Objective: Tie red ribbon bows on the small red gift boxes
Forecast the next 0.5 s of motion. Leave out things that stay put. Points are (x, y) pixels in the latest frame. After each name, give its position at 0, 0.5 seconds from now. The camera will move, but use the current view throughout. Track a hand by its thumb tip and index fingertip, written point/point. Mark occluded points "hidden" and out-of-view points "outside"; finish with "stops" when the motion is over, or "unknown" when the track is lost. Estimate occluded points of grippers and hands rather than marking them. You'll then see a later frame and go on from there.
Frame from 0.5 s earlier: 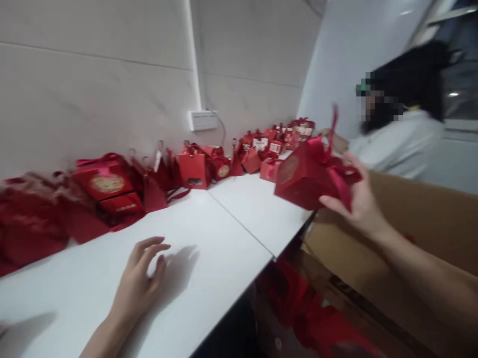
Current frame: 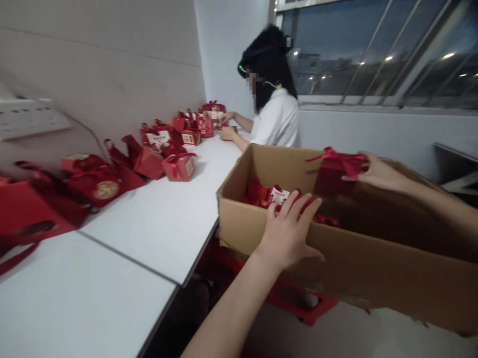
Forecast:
red gift box with gold emblem and pink ribbon: (338, 175) (347, 201)
left hand: (321, 255)/(315, 208) (317, 227)/(313, 225)
right hand: (340, 177)/(347, 156) (360, 210)/(349, 193)

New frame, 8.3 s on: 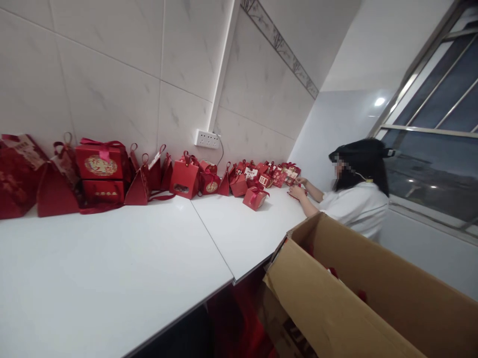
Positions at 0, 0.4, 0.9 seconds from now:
red gift box with gold emblem and pink ribbon: hidden (425, 255) (185, 292)

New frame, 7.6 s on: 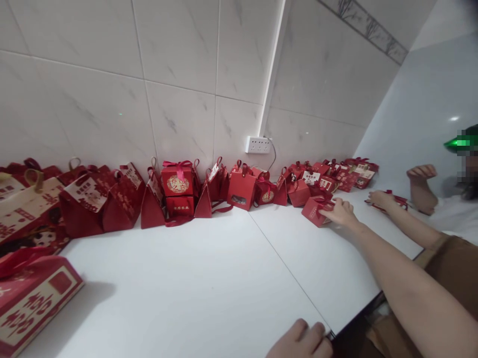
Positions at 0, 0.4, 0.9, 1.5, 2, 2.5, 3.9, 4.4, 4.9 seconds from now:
red gift box with cream label and red bow: (317, 211) (301, 215) (191, 236) (196, 254) (196, 250) (197, 250) (195, 257) stops
left hand: outside/(330, 356) outside (172, 240)/(162, 229) (185, 254)/(184, 229) (174, 250)/(162, 267) (183, 271)/(178, 287) (188, 258)/(180, 224) (197, 260)/(181, 227) (195, 254)/(181, 232)
right hand: (319, 210)/(332, 201) (299, 213)/(312, 197) (184, 256)/(209, 219) (210, 246)/(217, 223) (209, 243)/(215, 228) (209, 243)/(215, 229) (206, 253)/(209, 234) (204, 251)/(207, 224) (206, 251)/(210, 256)

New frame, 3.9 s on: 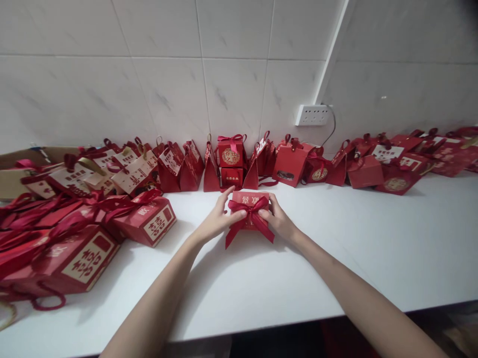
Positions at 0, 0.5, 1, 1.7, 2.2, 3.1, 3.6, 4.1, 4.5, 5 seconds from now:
left hand: (244, 210)/(234, 186) (252, 212)/(235, 188) (250, 208)/(236, 192) (248, 207)/(234, 193) (248, 207)/(235, 193) (235, 200)/(230, 204) (230, 200)/(229, 210) (234, 206)/(236, 201) (239, 208)/(235, 213) (241, 209)/(237, 214)
right hand: (258, 210)/(259, 197) (256, 208)/(257, 189) (258, 209)/(258, 215) (264, 235)/(272, 243) (267, 204)/(271, 209) (262, 202)/(267, 209) (262, 201)/(268, 210) (265, 200)/(271, 209) (264, 200)/(270, 209) (261, 202)/(268, 211)

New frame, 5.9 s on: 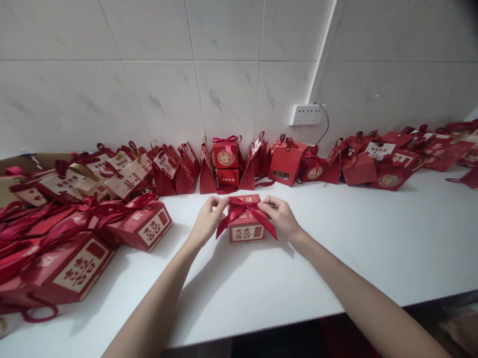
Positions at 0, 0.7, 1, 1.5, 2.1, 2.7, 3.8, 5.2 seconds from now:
red gift box with cream label and red bow: (246, 219) (244, 220) (242, 210) (247, 202) (246, 203) (247, 203) stops
left hand: (229, 197)/(226, 207) (225, 203)/(220, 215) (222, 199)/(222, 203) (253, 228)/(255, 228) (253, 227)/(254, 230) (253, 227)/(254, 231) (253, 231)/(255, 234) (254, 235)/(256, 239)
right hand: (258, 204)/(266, 212) (255, 225)/(254, 194) (249, 230)/(257, 185) (249, 223)/(275, 183) (249, 221)/(276, 184) (249, 222)/(275, 183) (249, 225)/(279, 185) (253, 226)/(280, 186)

